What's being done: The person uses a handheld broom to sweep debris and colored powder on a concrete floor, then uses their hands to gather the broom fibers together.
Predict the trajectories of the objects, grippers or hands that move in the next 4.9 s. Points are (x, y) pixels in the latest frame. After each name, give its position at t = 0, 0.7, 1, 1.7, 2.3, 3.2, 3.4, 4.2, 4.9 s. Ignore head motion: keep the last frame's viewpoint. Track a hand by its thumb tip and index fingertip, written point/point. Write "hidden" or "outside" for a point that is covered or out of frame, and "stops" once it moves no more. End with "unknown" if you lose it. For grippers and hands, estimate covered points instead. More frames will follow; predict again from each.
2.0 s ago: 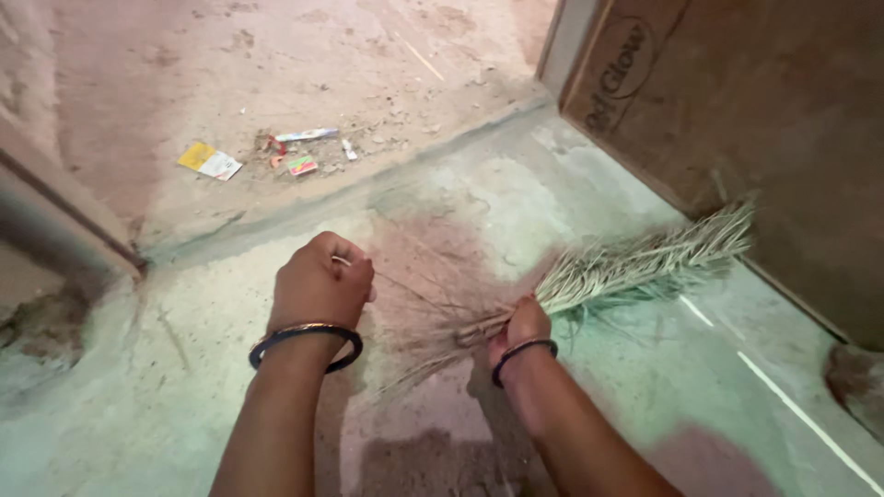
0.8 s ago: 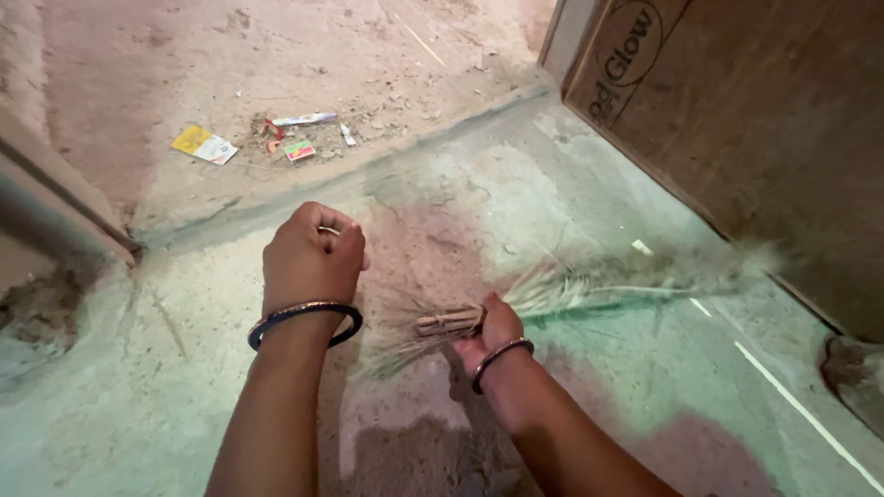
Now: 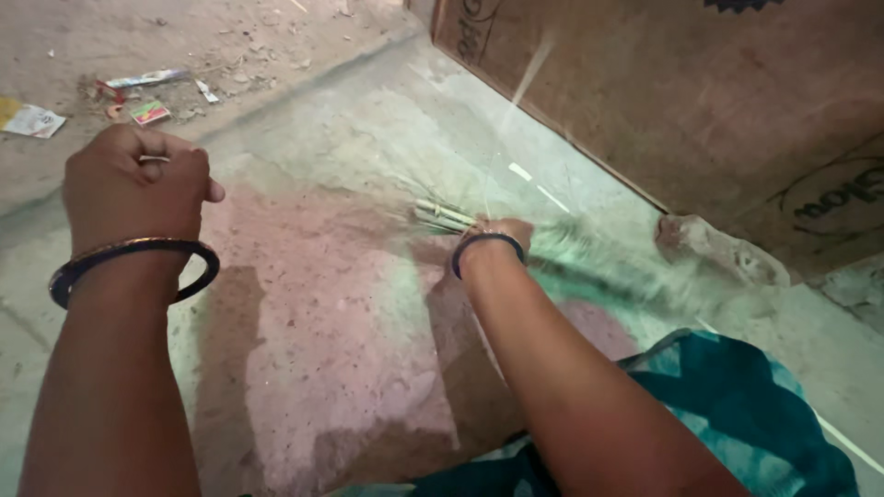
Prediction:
dried palm-leaf hand broom: (587, 260) (425, 150) (486, 183) (478, 134) (511, 126) (440, 180) (379, 203) (349, 243) (281, 277)
left hand: (196, 161)/(196, 164) (209, 178)/(207, 184) (208, 177)/(207, 187) (190, 148)/(186, 156) (193, 141)/(195, 152) (211, 129)/(211, 137) (235, 133)/(230, 146) (206, 172)/(211, 180) (181, 152)/(187, 165)
right hand: (506, 224)/(491, 219) (427, 201)/(423, 214) (453, 212)/(440, 224) (488, 172)/(484, 196) (526, 147)/(526, 171) (447, 209)/(446, 232) (433, 246)/(446, 265) (433, 271)/(432, 251) (398, 295)/(383, 263)

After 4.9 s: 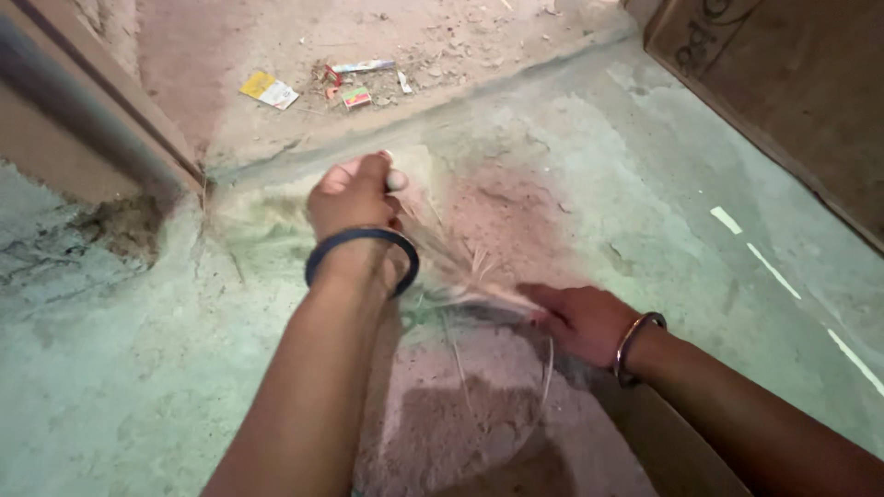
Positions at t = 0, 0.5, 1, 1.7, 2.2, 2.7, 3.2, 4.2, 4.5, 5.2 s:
dried palm-leaf hand broom: (428, 269) (431, 260) (442, 261) (573, 235) (524, 170) (484, 203) (558, 225) (640, 187) (531, 211) (514, 284)
left hand: (382, 150)/(383, 161) (380, 169)/(378, 174) (394, 170)/(395, 157) (428, 148)/(427, 136) (414, 135)/(410, 119) (403, 120)/(399, 108) (422, 152)/(419, 145) (444, 187)/(441, 180) (438, 190)/(433, 180) (423, 168)/(419, 157)
right hand: (535, 311)/(523, 275) (528, 308)/(520, 274) (558, 300)/(550, 266) (671, 280)/(698, 262) (595, 234)/(615, 230) (563, 251)/(589, 245) (647, 284)/(664, 280) (640, 238)/(609, 272) (528, 283)/(509, 318) (622, 327)/(630, 329)

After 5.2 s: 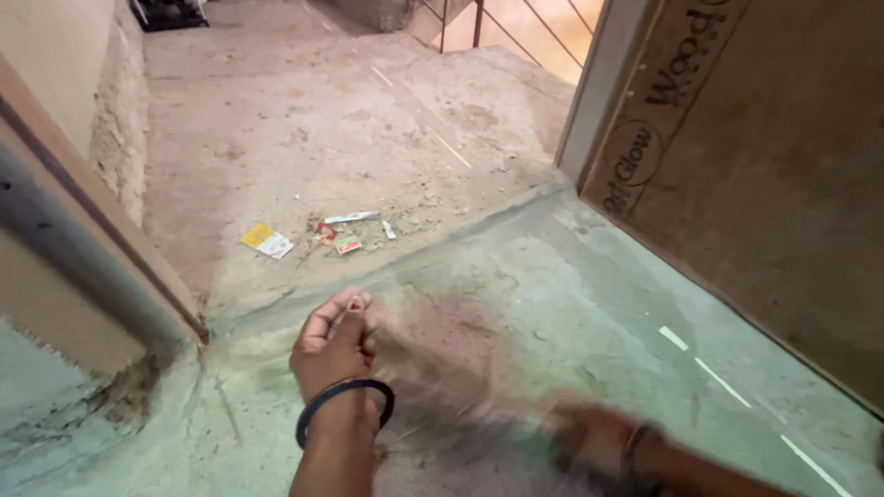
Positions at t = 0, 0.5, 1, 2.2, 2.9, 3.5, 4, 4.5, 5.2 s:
dried palm-leaf hand broom: (456, 389) (458, 383) (427, 397) (425, 339) (240, 229) (420, 357) (468, 332) (532, 318) (515, 356)
left hand: (357, 302)/(354, 294) (364, 297)/(361, 287) (377, 295)/(375, 288) (385, 298)/(383, 288) (370, 272)/(369, 255) (352, 273)/(352, 265) (354, 278)/(353, 267) (362, 278)/(360, 269) (372, 273)/(372, 266)
right hand: (552, 414)/(562, 415) (582, 397)/(569, 377) (523, 399)/(529, 377) (488, 393)/(510, 395) (431, 347)/(444, 346) (497, 386)/(514, 374) (551, 361)/(564, 353) (525, 363)/(518, 398) (607, 389)/(603, 368)

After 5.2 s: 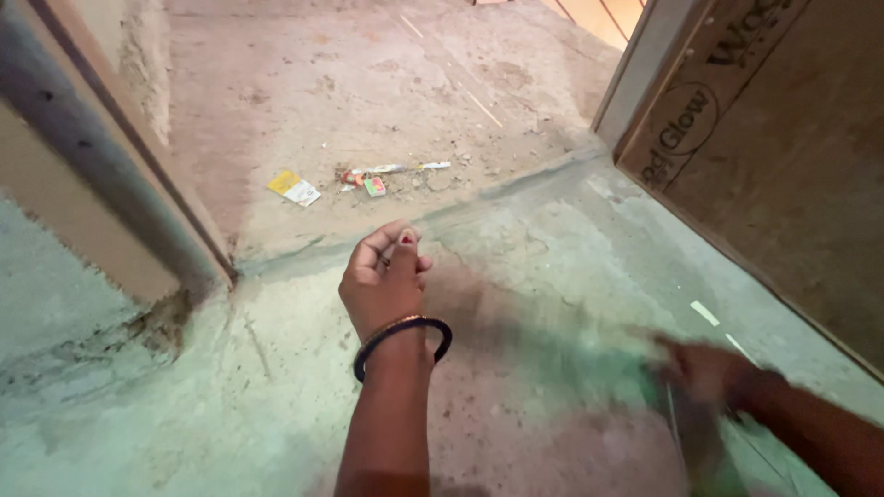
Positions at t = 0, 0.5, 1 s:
dried palm-leaf hand broom: (546, 324) (478, 283) (640, 352)
left hand: (406, 234)/(405, 226) (405, 240)/(404, 231) (427, 243)/(427, 235)
right hand: (645, 364)/(640, 341) (556, 328)/(577, 335) (546, 371)/(539, 386)

